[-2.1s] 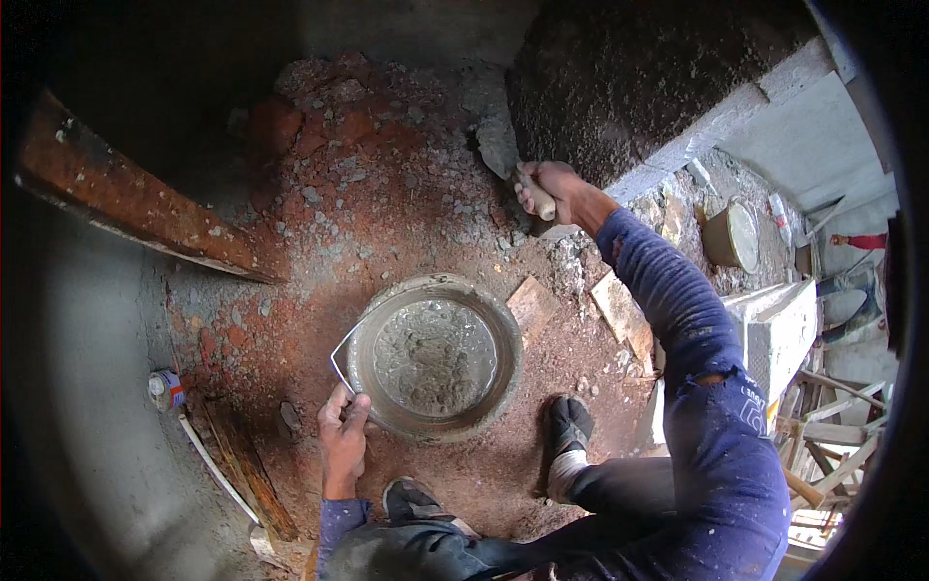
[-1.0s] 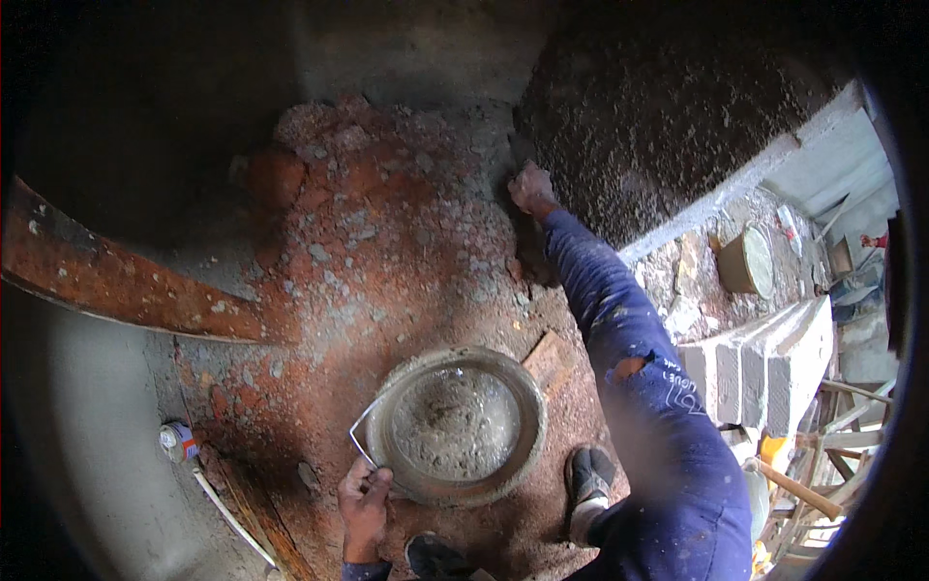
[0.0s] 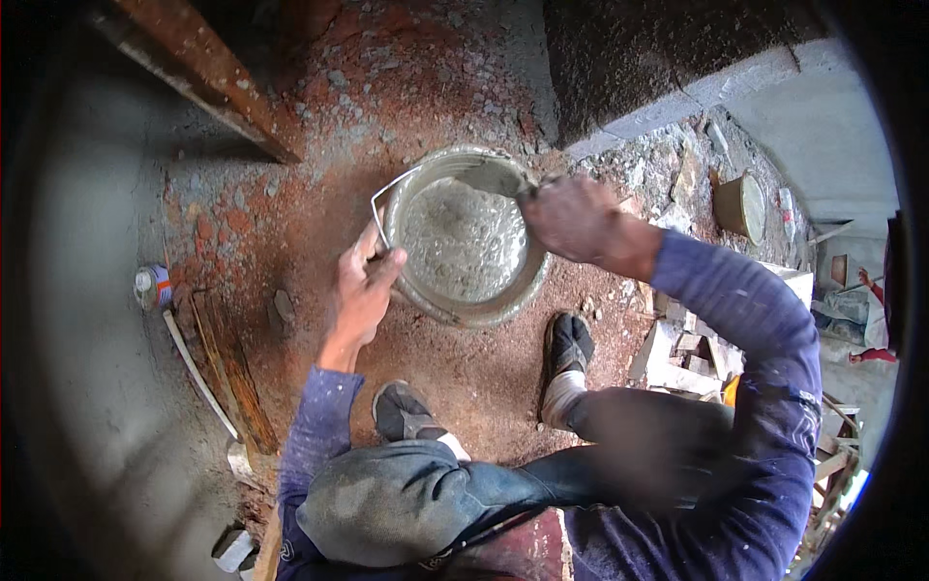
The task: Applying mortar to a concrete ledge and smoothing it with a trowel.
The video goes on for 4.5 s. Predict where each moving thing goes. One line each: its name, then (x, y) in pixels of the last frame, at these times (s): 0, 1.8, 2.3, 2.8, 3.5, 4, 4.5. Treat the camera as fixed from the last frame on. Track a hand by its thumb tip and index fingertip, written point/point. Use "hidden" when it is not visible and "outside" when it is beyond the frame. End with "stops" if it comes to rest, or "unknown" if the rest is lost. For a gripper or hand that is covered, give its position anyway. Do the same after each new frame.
gray mortar bucket with wire handle: (467, 237) (439, 265) (457, 245) (486, 220) (462, 422) (477, 544) outside
pointed steel trowel with wooden handle: (518, 186) (518, 53) (566, 41) (553, 38) (571, 261) (448, 522) outside
left hand: (405, 254)/(391, 218) (373, 307)/(362, 278) (394, 280)/(381, 254) (458, 289)/(463, 274) (492, 476)/(483, 466) (530, 550)/(529, 544) (596, 576)/(592, 574)
right hand: (551, 221)/(553, 203) (517, 57)/(514, 66) (559, 54)/(562, 54) (572, 72)/(562, 48) (634, 297)/(614, 268) (518, 516)/(476, 506) outside

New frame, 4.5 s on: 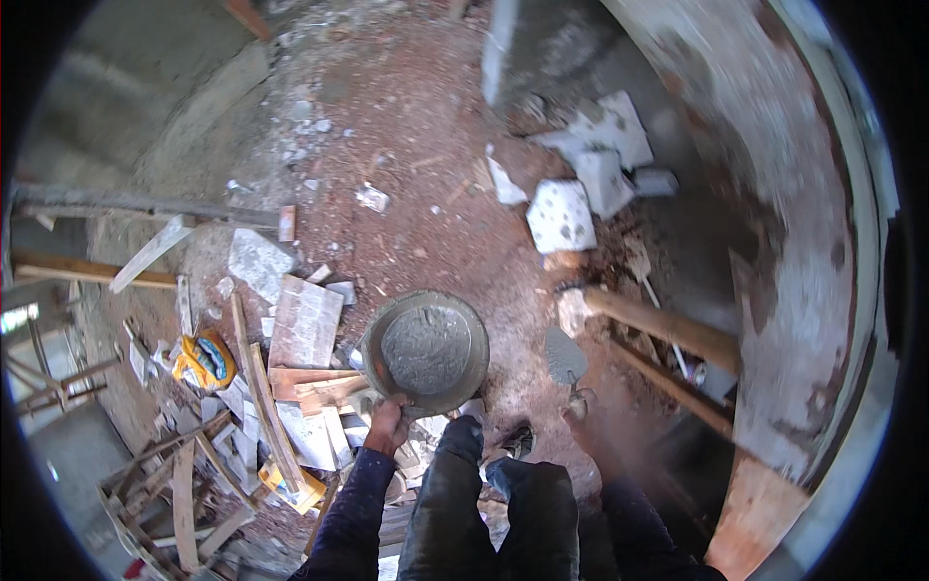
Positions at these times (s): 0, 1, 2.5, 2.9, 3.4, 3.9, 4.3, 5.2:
gray mortar bucket with wire handle: (425, 352) (408, 228) (365, 299) (371, 391) (416, 435) (382, 427) (351, 420) (427, 435)
pointed steel trowel with wooden handle: (570, 373) hidden hidden (443, 150) (451, 145) (391, 251) (404, 247) (362, 177)
left hand: (403, 397)/(407, 394) (406, 271)/(409, 265) (365, 286)/(375, 292) (368, 381)/(383, 378) (409, 455)/(414, 442) (360, 416)/(370, 412) (343, 439)/(348, 430) (415, 425)/(423, 414)
right hand: (565, 412)/(578, 398) (565, 200)/(567, 190) (502, 186)/(509, 185) (471, 169)/(477, 160) (489, 177)/(498, 164) (414, 275)/(428, 262) (414, 264)/(427, 261) (367, 207)/(374, 203)

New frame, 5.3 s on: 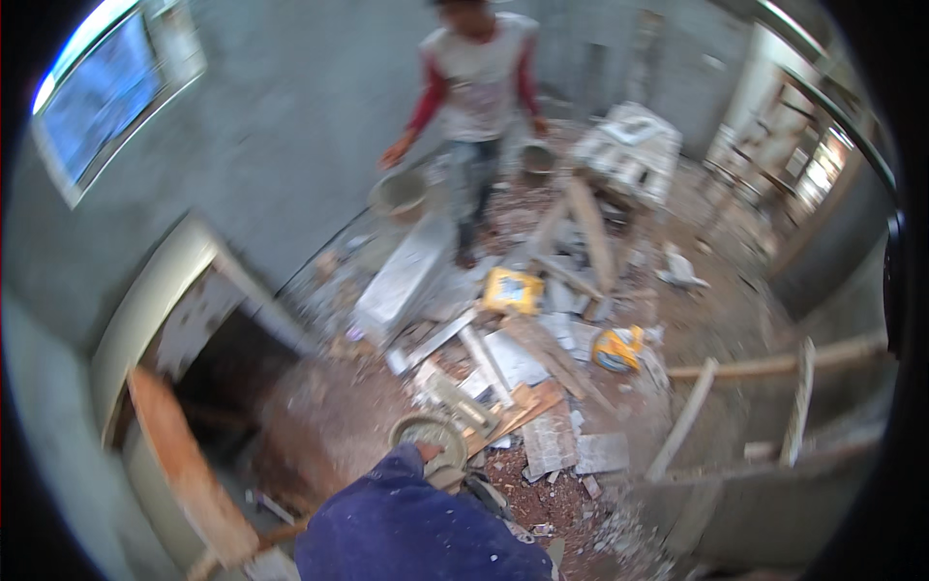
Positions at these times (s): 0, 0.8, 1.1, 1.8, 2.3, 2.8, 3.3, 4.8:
gray mortar bucket with wire handle: (428, 444) (410, 518) (415, 553) (416, 537) (392, 524) (371, 481) (343, 424) (367, 412)
pointed steel trowel with wooden handle: (555, 555) hidden hidden hidden (517, 367) (382, 349) (374, 373) (362, 403)
left hand: (441, 449)/(436, 450) (420, 518)/(418, 512) (421, 542)/(422, 542) (435, 533)/(433, 527) (399, 509)/(402, 519) (389, 475)/(390, 475) (352, 414)/(358, 423) (380, 434)/(374, 441)
right hand: (548, 549)/(546, 550) (606, 503)/(606, 504) (604, 486)/(605, 486) (572, 422)/(575, 422) (500, 370)/(504, 370) (390, 354)/(393, 351) (381, 373)/(383, 365) (367, 399)/(362, 397)

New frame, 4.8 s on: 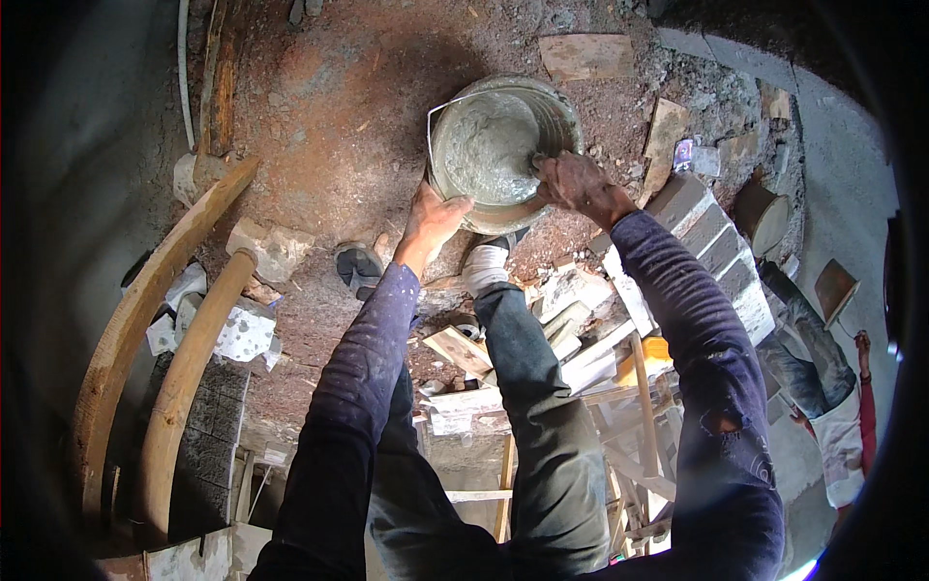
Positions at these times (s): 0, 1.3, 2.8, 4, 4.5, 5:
gray mortar bucket with wire handle: (504, 154) (368, 446) (593, 395) (542, 426) (564, 467) (565, 403)
pointed steel trowel with wooden handle: (534, 163) outside hidden hidden hidden hidden
left hand: (458, 203)/(433, 176) (421, 500)/(413, 495) (651, 373)/(635, 369) (609, 410)/(590, 393) (643, 455)/(629, 432) (639, 381)/(630, 371)
right hand: (547, 178)/(550, 168) outside unknown

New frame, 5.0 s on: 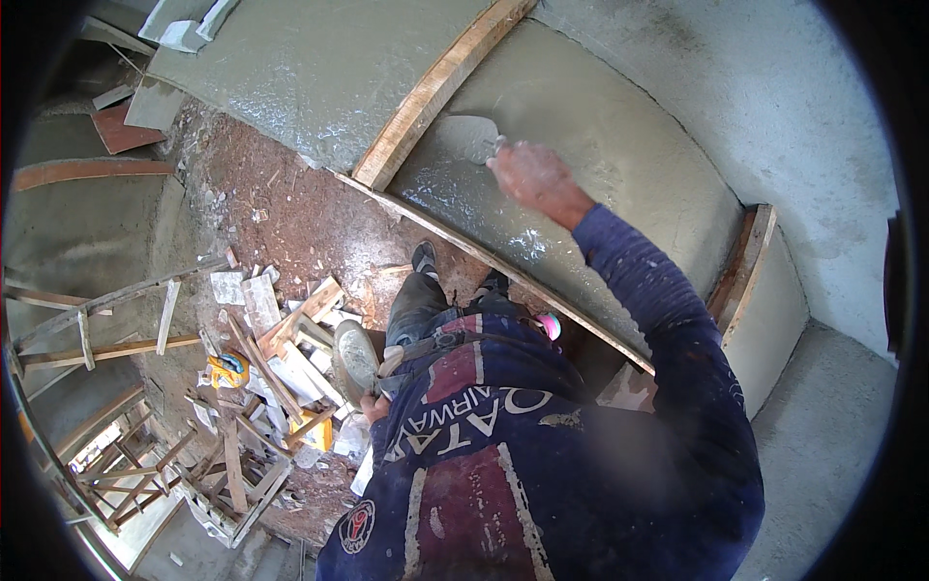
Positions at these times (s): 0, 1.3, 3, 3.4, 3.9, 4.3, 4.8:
gray mortar bucket with wire handle: (356, 362) (350, 360) (353, 331) (366, 329) (389, 359) (375, 345) (368, 339)
pointed steel trowel with wooden handle: (485, 142) (502, 119) (429, 245) (368, 300) (415, 362) (395, 360) (456, 300)
left hand: (382, 389)/(379, 386) (379, 390)/(375, 387) (367, 375)/(366, 370) (375, 375)/(362, 357) (380, 401)/(369, 379) (363, 394)/(357, 375) (366, 391)/(365, 382)
right hand: (499, 165)/(509, 161) (521, 136)/(527, 128) (490, 249)/(490, 220) (390, 304)/(395, 297) (429, 373)/(426, 358) (425, 371)/(419, 351) (508, 328)/(505, 291)

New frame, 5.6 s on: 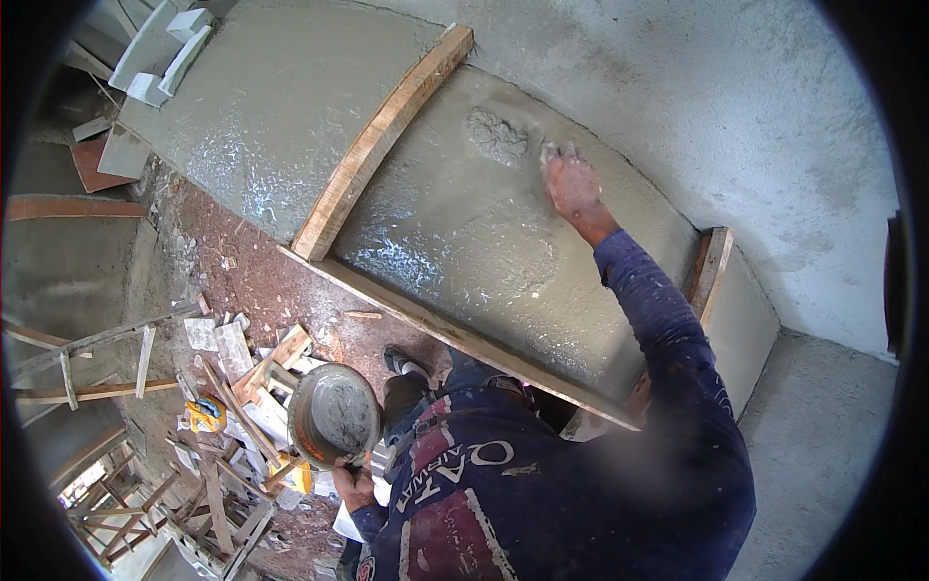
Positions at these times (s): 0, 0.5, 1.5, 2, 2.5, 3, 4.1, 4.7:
pointed steel trowel with wooden handle: (549, 148) (506, 144) (519, 156) (466, 141) (494, 110) (491, 142) (522, 185) (472, 215)
right hand: (546, 170)/(554, 152) (522, 162)/(529, 154) (526, 181)/(538, 166) (467, 145)/(471, 140) (502, 122)/(506, 124) (488, 164)/(500, 165) (529, 191)/(537, 187) (497, 221)/(497, 210)

